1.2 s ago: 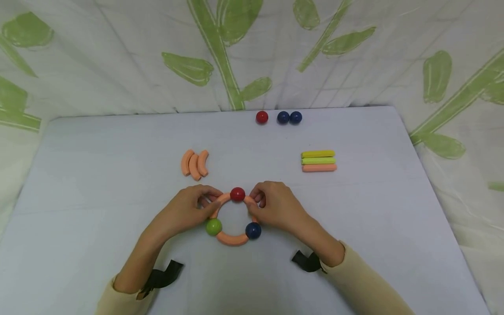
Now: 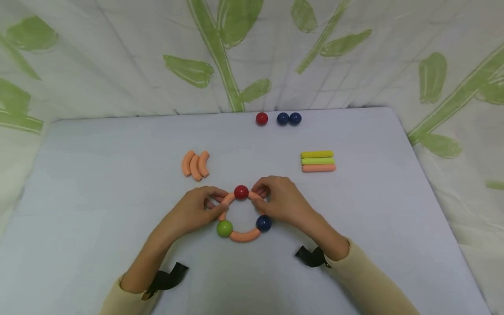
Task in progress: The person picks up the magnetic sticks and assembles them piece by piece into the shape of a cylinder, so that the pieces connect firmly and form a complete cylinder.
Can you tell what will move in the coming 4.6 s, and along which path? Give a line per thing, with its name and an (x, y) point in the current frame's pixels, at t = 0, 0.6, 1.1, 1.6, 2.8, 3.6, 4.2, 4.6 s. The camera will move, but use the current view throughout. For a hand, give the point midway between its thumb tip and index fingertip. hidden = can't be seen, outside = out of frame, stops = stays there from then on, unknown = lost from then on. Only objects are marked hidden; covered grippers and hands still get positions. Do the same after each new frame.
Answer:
yellow straight magnetic stick: (317, 154) (317, 154) (317, 154) (314, 154) (307, 140) (279, 167) (253, 178) (247, 178)
right hand: (248, 198) (254, 187) (307, 153) (315, 153) (303, 142) (278, 168) (250, 181) (243, 182)

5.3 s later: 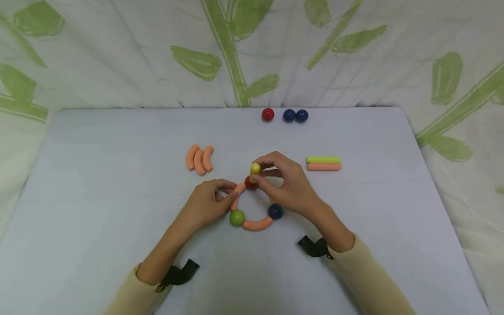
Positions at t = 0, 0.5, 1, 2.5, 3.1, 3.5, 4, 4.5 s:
peach straight magnetic stick: (324, 167) (324, 167) (324, 167) hidden (317, 168) (318, 171) (320, 172) (308, 175)
right hand: (250, 175) (249, 176) (250, 176) (308, 173) (312, 174) (311, 173) (312, 173) (302, 174)

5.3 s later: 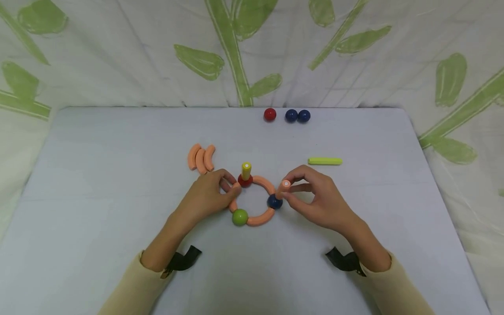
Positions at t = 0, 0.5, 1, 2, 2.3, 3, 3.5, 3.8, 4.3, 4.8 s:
yellow straight magnetic stick: (247, 171) (247, 171) (247, 171) (247, 171) (247, 171) (247, 171) (242, 191) (241, 192) stops
peach straight magnetic stick: (282, 190) (280, 194) (281, 192) (280, 185) (280, 179) (270, 166) stops
left hand: (234, 188) (234, 188) (233, 191) (232, 199) (233, 203) (228, 208) (235, 200) (235, 202) stops
right hand: (281, 193) (279, 199) (280, 196) (276, 192) (275, 186) (265, 172) (265, 173) stops

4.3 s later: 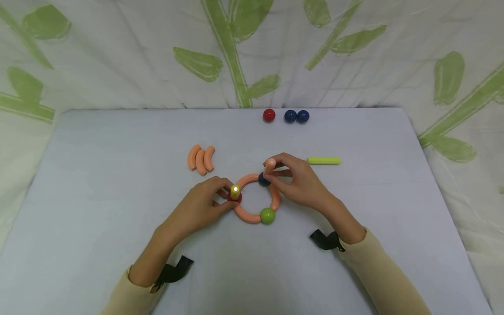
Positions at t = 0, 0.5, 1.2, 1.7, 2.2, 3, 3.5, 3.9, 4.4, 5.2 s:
lime green straight magnetic stick: (324, 161) (324, 161) (324, 161) (324, 161) (324, 161) (322, 161) (320, 159) (316, 155) (313, 150) (293, 179)
right hand: (263, 174) (263, 175) (263, 176) (270, 176) (282, 169) (317, 162) (319, 161) (313, 158) (309, 156) (288, 181)

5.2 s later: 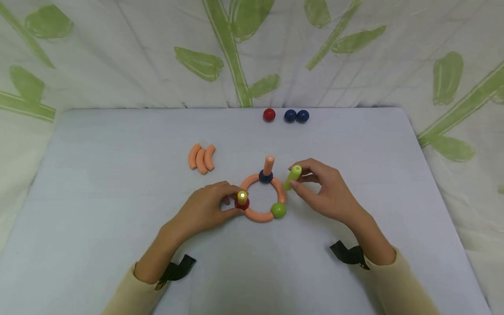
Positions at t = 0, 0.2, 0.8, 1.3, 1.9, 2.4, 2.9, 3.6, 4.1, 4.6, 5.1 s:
lime green straight magnetic stick: (293, 178) (287, 193) (283, 202) (284, 206) stops
red magnetic ball: (269, 115) (269, 115) (269, 115) (269, 115) (269, 115) (269, 115) (269, 115) (269, 115) (269, 115) (267, 117) (272, 125)
right hand: (288, 180) (284, 195) (280, 205) (277, 212) (277, 211) (291, 199) (278, 134) (268, 121) (264, 122) (260, 123) (266, 125)

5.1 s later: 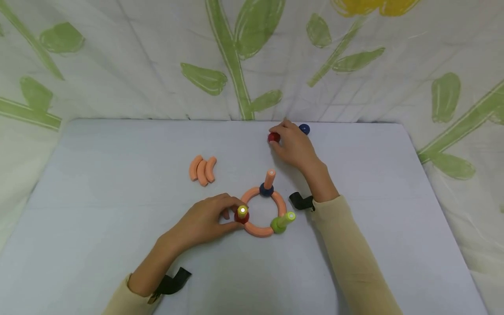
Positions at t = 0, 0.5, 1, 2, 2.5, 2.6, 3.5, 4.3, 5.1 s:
red magnetic ball: (274, 137) (274, 141) (271, 142) (279, 162) (275, 168) stops
right hand: (267, 137) (269, 141) (266, 144) (274, 166) (269, 173) (269, 175) (267, 176) (271, 168) (289, 130)

